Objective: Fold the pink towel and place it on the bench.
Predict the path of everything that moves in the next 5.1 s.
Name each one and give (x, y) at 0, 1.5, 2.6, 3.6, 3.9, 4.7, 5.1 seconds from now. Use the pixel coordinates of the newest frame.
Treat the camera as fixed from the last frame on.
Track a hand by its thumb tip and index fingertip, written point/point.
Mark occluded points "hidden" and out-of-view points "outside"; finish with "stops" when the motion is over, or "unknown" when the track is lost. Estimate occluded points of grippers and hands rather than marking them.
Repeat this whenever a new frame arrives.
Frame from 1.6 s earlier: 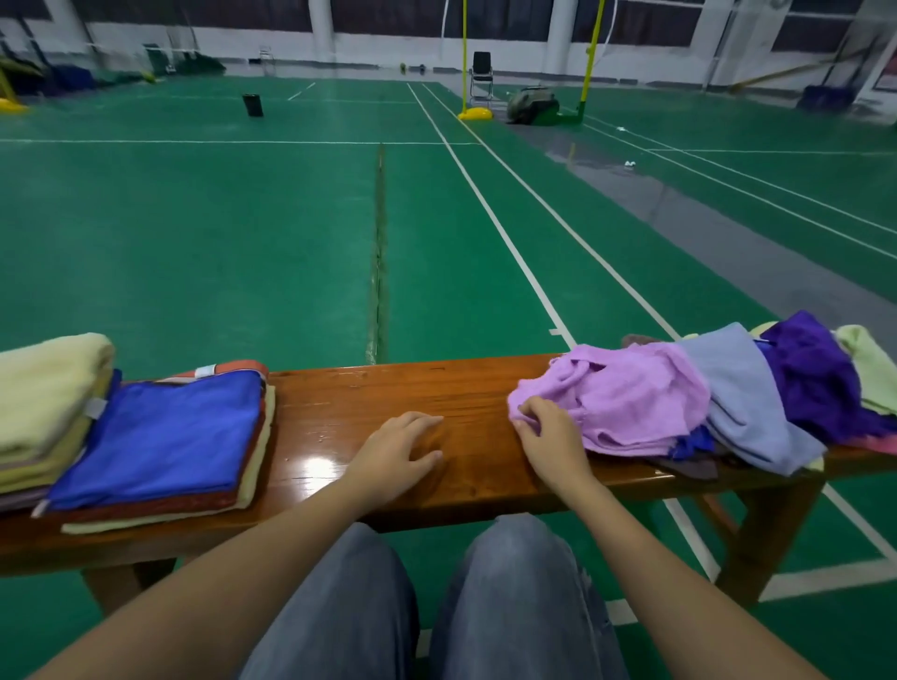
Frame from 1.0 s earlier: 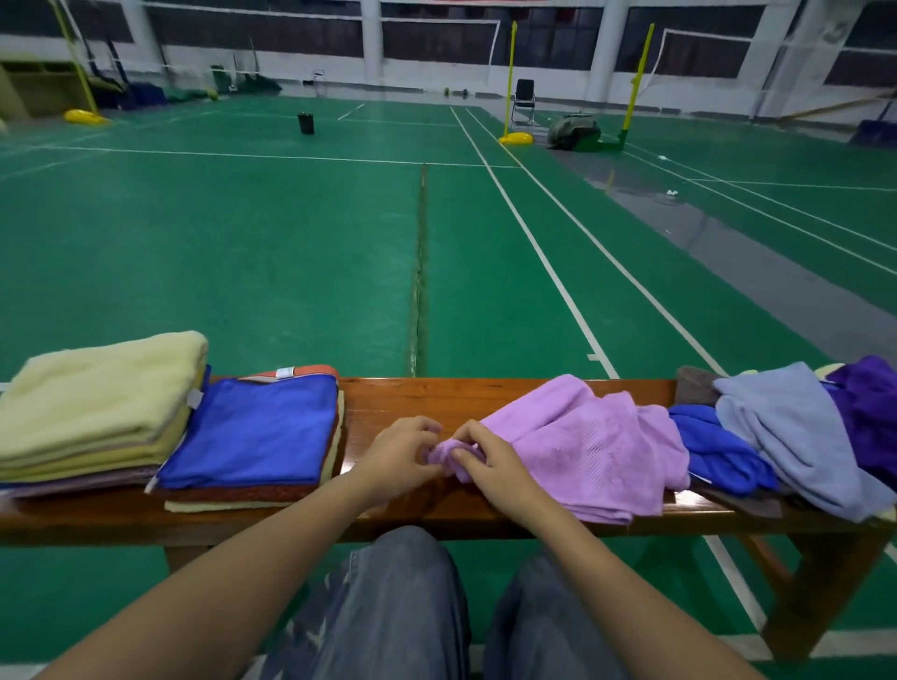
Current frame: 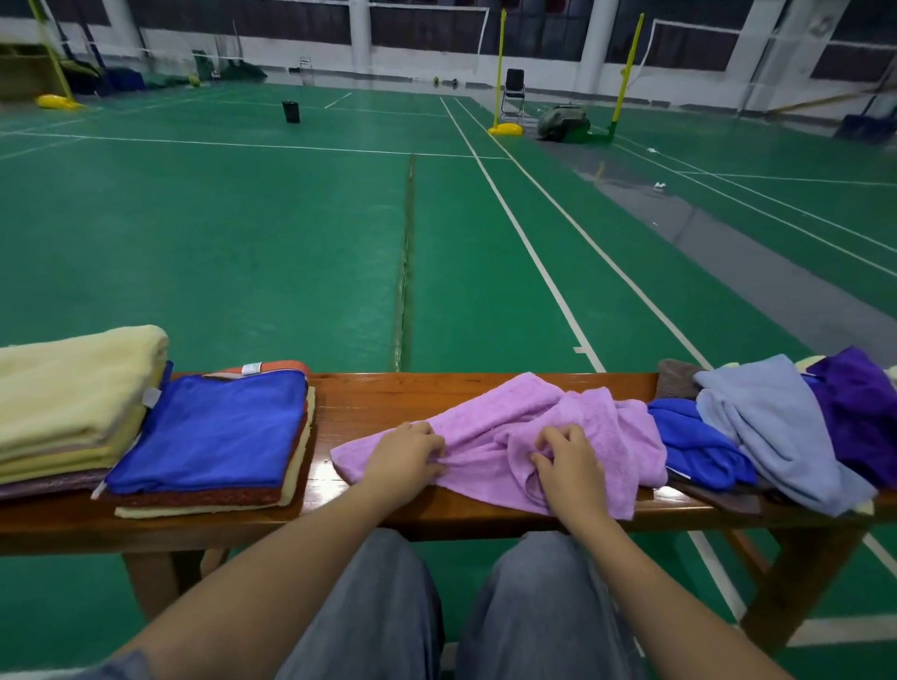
pink towel: (516, 442) (477, 434) (428, 457) (428, 462) (448, 408) (441, 449) (435, 442)
left hand: (444, 456)/(443, 448) (458, 436)/(449, 416) (395, 424)/(374, 404) (408, 431)/(400, 371) (376, 366)/(369, 307) (368, 425)/(362, 385) (368, 390)/(362, 348)
right hand: (532, 442)/(539, 447) (520, 416)/(524, 428) (454, 450)/(459, 442) (485, 399)/(480, 397) (605, 337)/(601, 337) (483, 430)/(513, 438) (526, 362)/(516, 361)

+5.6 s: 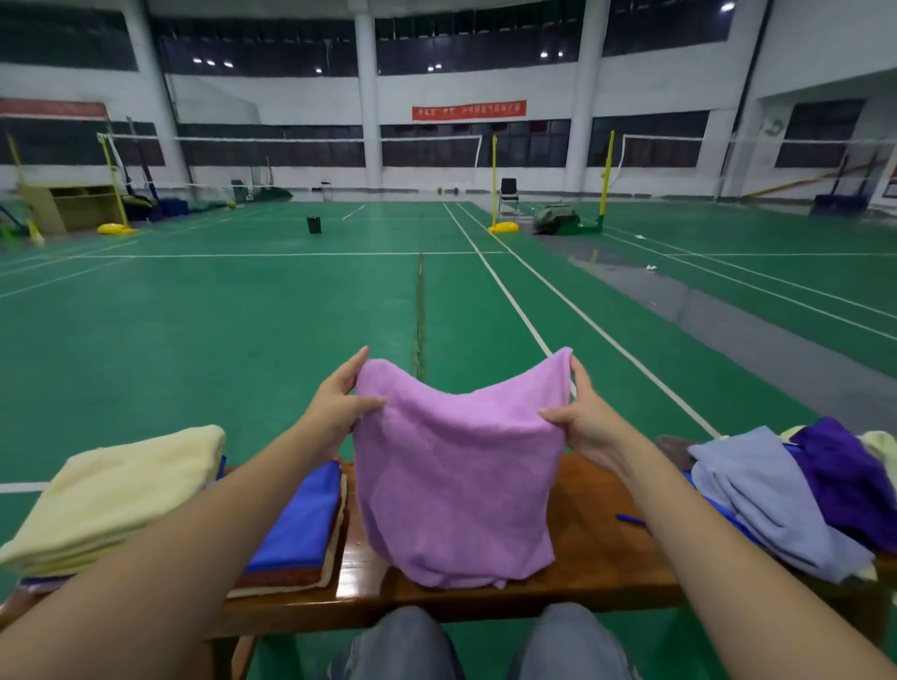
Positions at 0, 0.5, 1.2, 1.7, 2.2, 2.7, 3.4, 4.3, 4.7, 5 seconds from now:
pink towel: (460, 477) (445, 472) (451, 463) (468, 465) (472, 448) (455, 428) (471, 416) (491, 363) (482, 338) (482, 489)
left hand: (381, 406)/(366, 353) (344, 388)/(335, 354) (339, 371)/(339, 345) (346, 428)/(365, 404) (360, 378)/(368, 343) (326, 289)/(312, 254) (329, 299)/(316, 272) (372, 248)/(363, 240) (358, 281)/(357, 278) (345, 465)/(341, 465)
right hand: (534, 417)/(558, 356) (569, 376)/(567, 368) (586, 379)/(589, 365) (597, 361)/(581, 333) (615, 353)/(607, 322) (616, 322)/(602, 315) (621, 312)/(615, 283) (616, 254)/(617, 254) (629, 279)/(627, 282) (616, 448)/(617, 455)

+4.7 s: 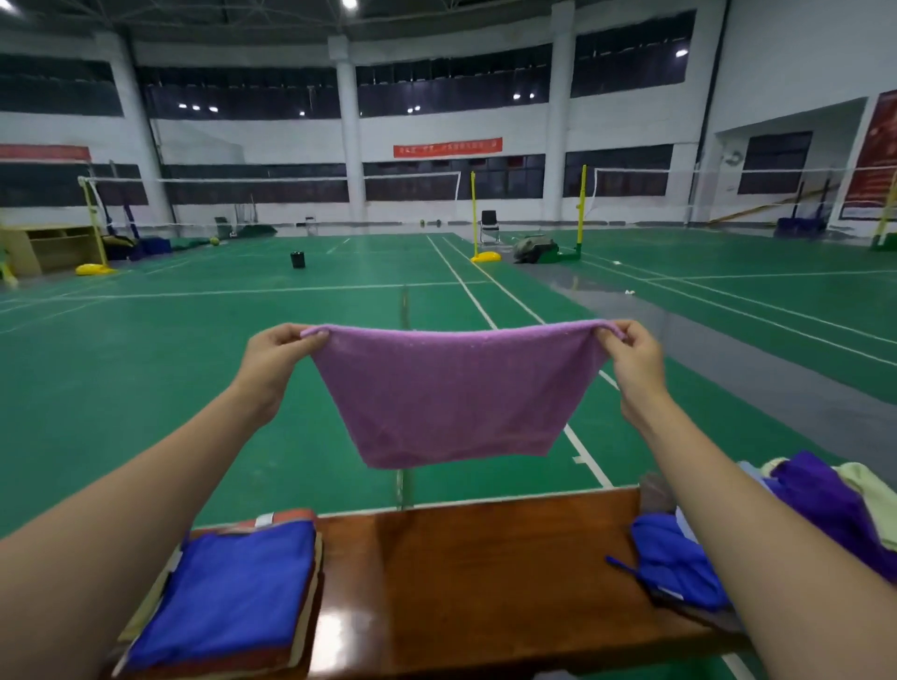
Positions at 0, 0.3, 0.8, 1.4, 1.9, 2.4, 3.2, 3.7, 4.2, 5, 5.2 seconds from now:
pink towel: (455, 393) (461, 552) (463, 624) (471, 593) (465, 593) (469, 593) (469, 591) (439, 589) (406, 585) (412, 597) (417, 595)
left hand: (327, 338)/(326, 337) (316, 533)/(311, 534) (325, 587)/(318, 593) (353, 512)/(351, 518) (356, 520)/(353, 526) (397, 582)/(381, 551) (388, 614)/(371, 578) (369, 602)/(358, 571) (334, 576)/(341, 576) (389, 594)/(377, 559) (391, 591)/(377, 568)
right hand: (598, 327)/(596, 331) (597, 499)/(598, 507) (604, 571)/(605, 583) (582, 513)/(588, 523) (559, 515)/(568, 524) (553, 559)/(565, 527) (573, 598)/(563, 567) (506, 539)/(498, 496) (344, 605)/(333, 558) (434, 612)/(429, 559) (437, 590)/(436, 544)

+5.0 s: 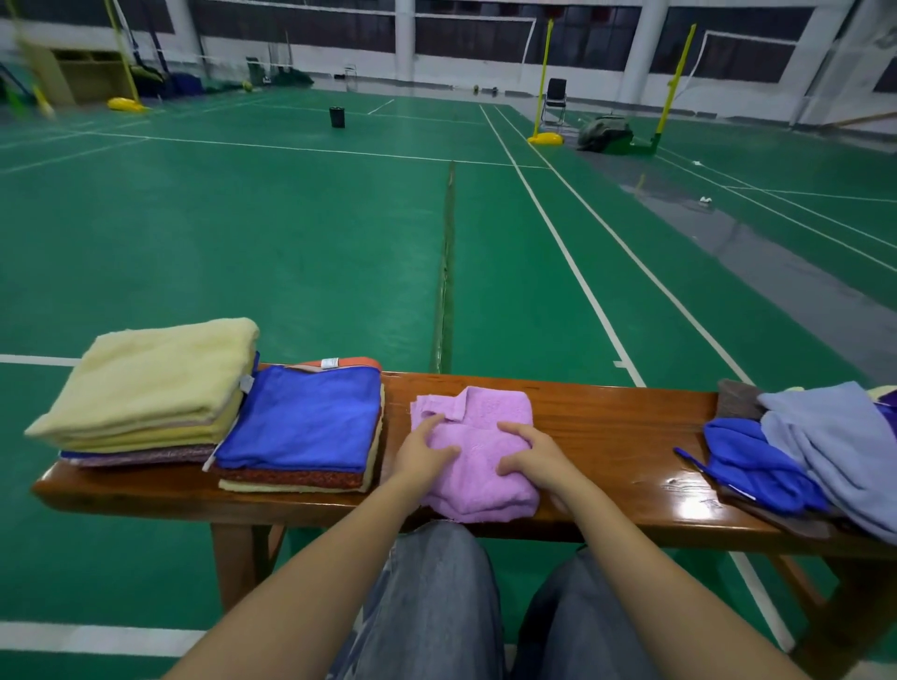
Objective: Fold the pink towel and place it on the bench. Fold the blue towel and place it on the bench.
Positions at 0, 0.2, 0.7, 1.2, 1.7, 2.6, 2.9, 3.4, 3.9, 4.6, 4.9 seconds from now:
pink towel: (475, 453) (483, 452) (368, 338) (312, 404) (317, 411) stops
blue towel with hanging loop: (760, 465) (760, 465) (760, 465) (760, 465) (760, 465) (760, 465) (760, 465) (741, 453) (726, 458) (587, 457) (583, 395)
left hand: (454, 447)/(442, 415) (460, 444)/(442, 422) (342, 338)/(320, 290) (296, 420)/(282, 389) (304, 436)/(311, 398) (608, 452)/(600, 414) (676, 482)/(666, 446) (672, 489)/(661, 454) (639, 474)/(637, 414) (539, 396)/(544, 394) (517, 315)/(518, 322)
right hand: (499, 469)/(494, 423) (508, 450)/(506, 410) (408, 347)/(415, 290) (350, 417)/(361, 376) (317, 442)/(335, 397) (654, 449)/(676, 420) (739, 485)/(762, 458) (762, 477)/(772, 474) (635, 449)/(646, 462) (598, 430)/(600, 425) (623, 338)/(629, 344)

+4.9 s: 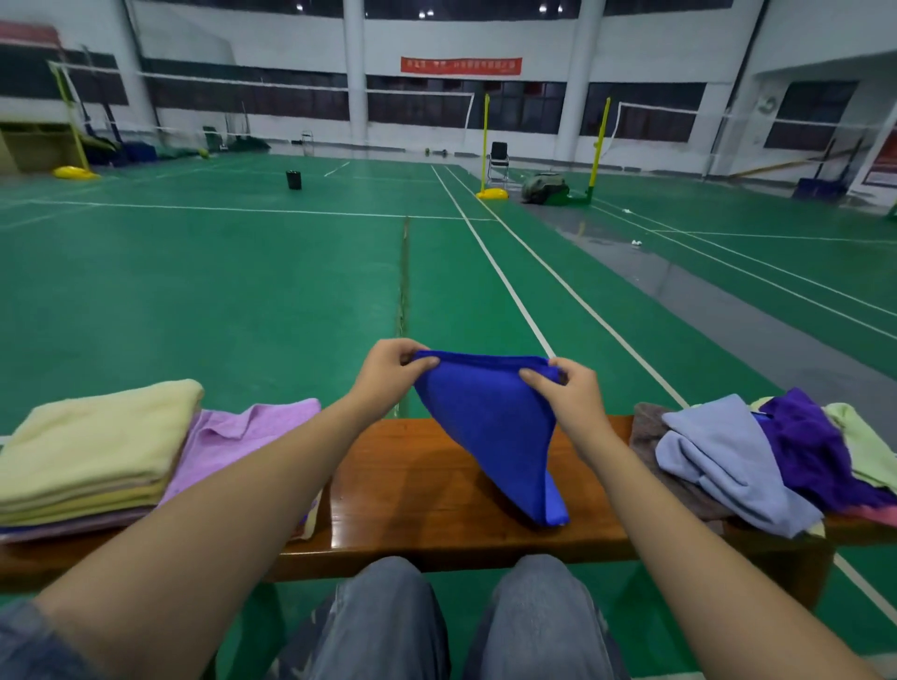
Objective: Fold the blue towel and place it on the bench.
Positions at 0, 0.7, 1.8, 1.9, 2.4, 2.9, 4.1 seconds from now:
blue towel with hanging loop: (498, 425) (446, 350) (459, 490) (460, 487) (458, 478) (461, 484) (270, 458)
left hand: (434, 359)/(436, 365) (409, 252)/(414, 258) (415, 461)/(412, 479) (420, 441)/(417, 459) (419, 434)/(400, 424) (438, 474)/(430, 446) (238, 443)/(223, 418)
right hand: (522, 372)/(527, 377) (512, 267)/(509, 267) (509, 470)/(505, 473) (511, 453)/(507, 455) (494, 447)/(514, 429) (479, 482)/(474, 463) (262, 450)/(281, 405)

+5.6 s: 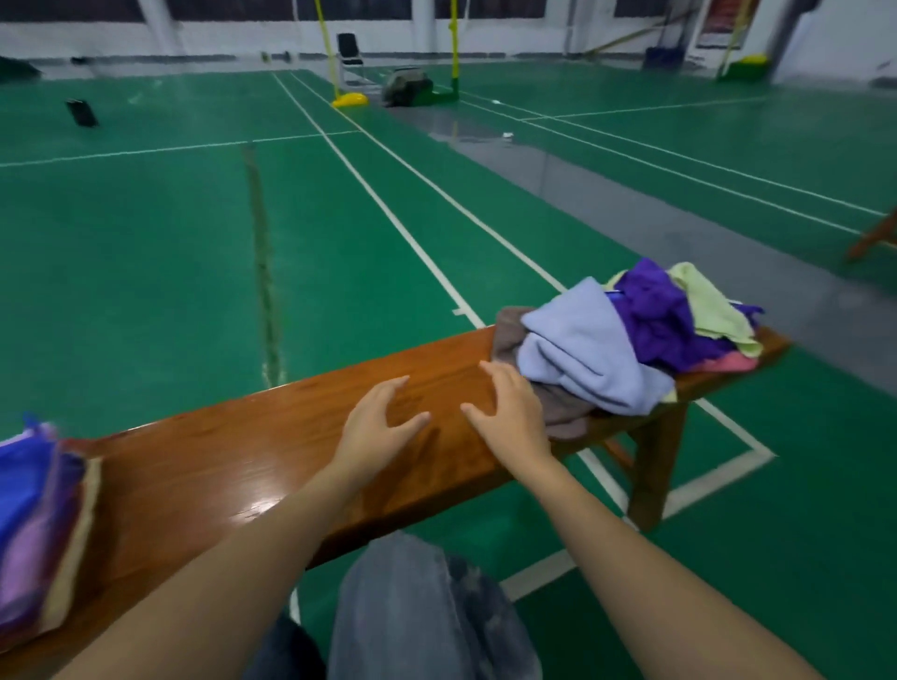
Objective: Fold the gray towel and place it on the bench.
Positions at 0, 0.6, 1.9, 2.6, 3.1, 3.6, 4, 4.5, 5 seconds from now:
light gray-blue towel: (589, 346) (576, 340) (307, 471) (248, 435) (253, 438) (270, 493) (290, 489) (291, 480) (307, 460)
left hand: (429, 411)/(407, 373) (502, 410)/(484, 376) (244, 463)/(222, 427) (164, 373)/(163, 398) (184, 435)/(179, 442) (260, 537)/(241, 547) (224, 569)/(209, 547) (172, 502)/(159, 484) (193, 436)/(183, 432)
right hand: (462, 400)/(481, 359) (570, 370)/(572, 373) (334, 459)/(322, 422) (350, 323)/(329, 321) (341, 415)/(354, 379) (319, 495)/(357, 481) (384, 467)/(388, 448) (385, 433)/(394, 429) (395, 389)/(401, 394)

